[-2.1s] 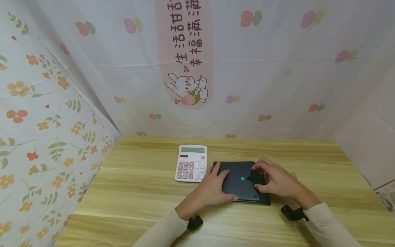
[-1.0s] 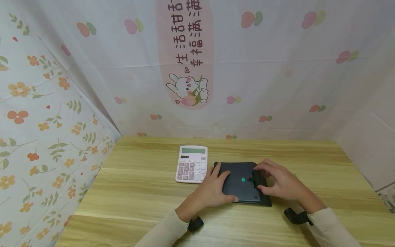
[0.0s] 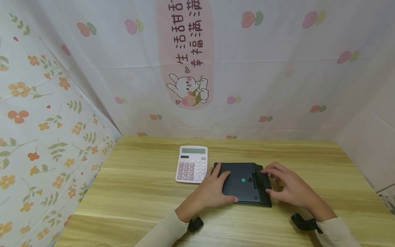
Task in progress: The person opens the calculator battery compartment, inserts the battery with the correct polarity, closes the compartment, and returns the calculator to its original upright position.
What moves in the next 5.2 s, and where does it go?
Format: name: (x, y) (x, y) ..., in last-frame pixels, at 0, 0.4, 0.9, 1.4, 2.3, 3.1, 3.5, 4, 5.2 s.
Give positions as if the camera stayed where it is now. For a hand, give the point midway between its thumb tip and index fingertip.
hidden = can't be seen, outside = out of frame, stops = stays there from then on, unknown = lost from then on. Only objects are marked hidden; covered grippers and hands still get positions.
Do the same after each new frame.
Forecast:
black battery cover: (266, 180) (270, 181) (274, 179) (276, 179) (281, 181) (289, 181) (292, 181) (301, 181) (310, 187)
right hand: (266, 182) (270, 181) (274, 180) (276, 180) (281, 181) (289, 182) (293, 182) (301, 182) (308, 189)

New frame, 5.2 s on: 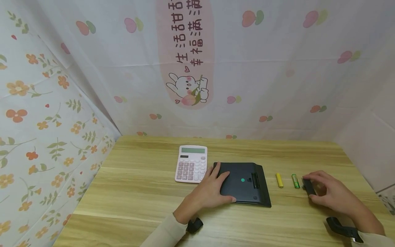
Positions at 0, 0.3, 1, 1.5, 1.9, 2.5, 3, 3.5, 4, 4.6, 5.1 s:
right hand: (308, 189) (308, 190) (309, 190) (308, 185) (308, 178) (288, 179) (283, 180) (281, 178) (277, 179) (275, 182) (276, 183)

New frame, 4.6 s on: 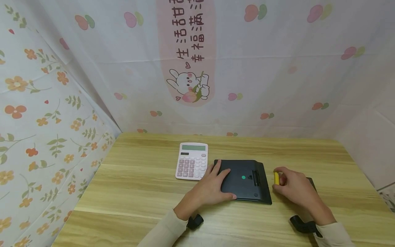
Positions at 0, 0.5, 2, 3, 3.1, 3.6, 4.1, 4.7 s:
yellow battery: (276, 178) (277, 178) (270, 177) (261, 180) stops
right hand: (276, 180) (277, 181) (271, 179) (261, 181) (261, 181) (259, 182) (261, 180) (264, 179)

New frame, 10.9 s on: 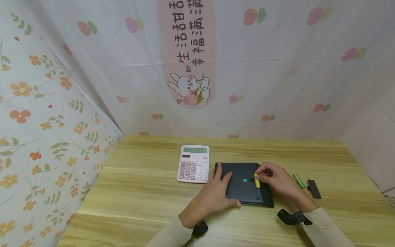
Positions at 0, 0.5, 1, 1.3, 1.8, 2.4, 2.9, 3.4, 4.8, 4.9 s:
right hand: (259, 177) (259, 176) (259, 175) (259, 177) (259, 180) (260, 182) (261, 183) (273, 177) (315, 189) (316, 189)

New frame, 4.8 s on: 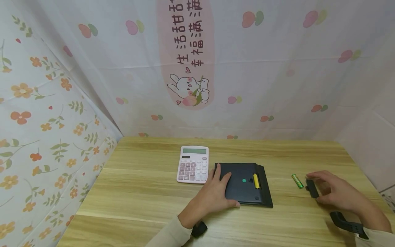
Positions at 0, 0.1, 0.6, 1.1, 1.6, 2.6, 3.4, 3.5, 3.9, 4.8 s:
black battery cover: (312, 189) (312, 188) (312, 188) (313, 188) (313, 187) (303, 182) (281, 180) (278, 180) (267, 181) (260, 181)
right hand: (314, 189) (314, 189) (314, 189) (314, 189) (315, 188) (303, 184) (281, 183) (278, 183) (268, 182) (258, 181)

